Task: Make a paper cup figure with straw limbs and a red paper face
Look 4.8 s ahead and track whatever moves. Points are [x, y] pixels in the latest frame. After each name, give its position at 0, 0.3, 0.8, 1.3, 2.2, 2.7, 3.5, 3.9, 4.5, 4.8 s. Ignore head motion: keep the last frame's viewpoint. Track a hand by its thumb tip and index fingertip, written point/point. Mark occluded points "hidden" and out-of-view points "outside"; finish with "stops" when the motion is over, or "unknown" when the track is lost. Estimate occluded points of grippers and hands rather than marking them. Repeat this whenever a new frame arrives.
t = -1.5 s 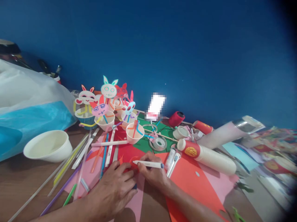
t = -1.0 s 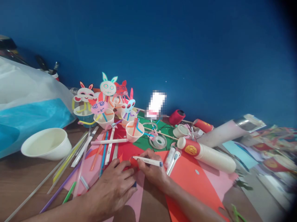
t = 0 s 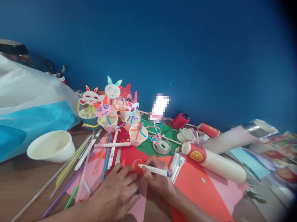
white marker with blue end: [155, 170] [153, 170] [158, 162] [156, 165] [152, 169] stops
left hand: [140, 195]/[138, 194] [140, 194]/[137, 194] [140, 193]/[138, 193] [138, 192]/[139, 192] [137, 189]/[138, 187] [138, 192]/[140, 189] [140, 196]/[135, 192] [140, 196]/[136, 189] [140, 194]/[134, 188] [142, 190]/[134, 185]
right hand: [144, 167]/[146, 169] [143, 166]/[144, 170] [148, 158]/[149, 160] [147, 160]/[148, 159] [146, 166]/[144, 160] [146, 165]/[145, 160] [144, 163]/[144, 162] stops

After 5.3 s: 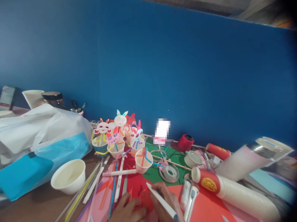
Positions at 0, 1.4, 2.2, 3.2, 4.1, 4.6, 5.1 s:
white marker with blue end: [162, 202] [163, 194] [163, 192] stops
left hand: [148, 220]/[144, 221] outside outside outside outside outside outside

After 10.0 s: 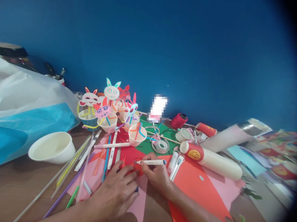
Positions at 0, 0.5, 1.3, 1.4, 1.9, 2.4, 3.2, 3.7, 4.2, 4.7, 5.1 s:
white marker with blue end: [152, 162] [152, 163] [151, 163] [151, 163] [152, 162] [152, 162] [153, 162] [163, 161] [158, 180] [156, 184] [157, 179]
right hand: [142, 161]/[143, 165] [142, 162]/[143, 166] [141, 162]/[142, 166] [141, 163]/[142, 166] [142, 161]/[143, 165] [142, 161]/[142, 165] [142, 161]/[143, 164] [153, 158]/[152, 157] [148, 171]/[147, 169] [147, 174]/[145, 172] [146, 171]/[145, 168]

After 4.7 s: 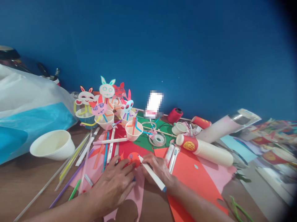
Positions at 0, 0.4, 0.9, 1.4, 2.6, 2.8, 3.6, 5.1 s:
white marker with blue end: [152, 173] [153, 169] [155, 158] [153, 155] stops
left hand: [134, 179]/[134, 178] [134, 179]/[133, 179] [134, 181]/[133, 183] [134, 183]/[134, 182] [138, 185]/[133, 182] stops
right hand: [144, 165]/[142, 164] [143, 162]/[142, 160] [144, 155]/[145, 154] [144, 152]/[146, 155] [141, 155]/[144, 159] [141, 156]/[144, 159] [142, 153]/[144, 157] [142, 153]/[144, 156]

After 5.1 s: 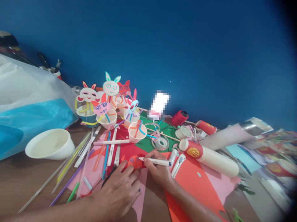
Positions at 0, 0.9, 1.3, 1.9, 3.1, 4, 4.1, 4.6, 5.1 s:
white marker with blue end: [155, 161] [158, 164] [157, 167] [154, 162] [155, 160] [154, 162] stops
right hand: [145, 157]/[146, 161] [148, 158]/[150, 156] [147, 160]/[147, 157] [144, 160]/[147, 163] [146, 158]/[148, 161] [145, 159]/[147, 162] stops

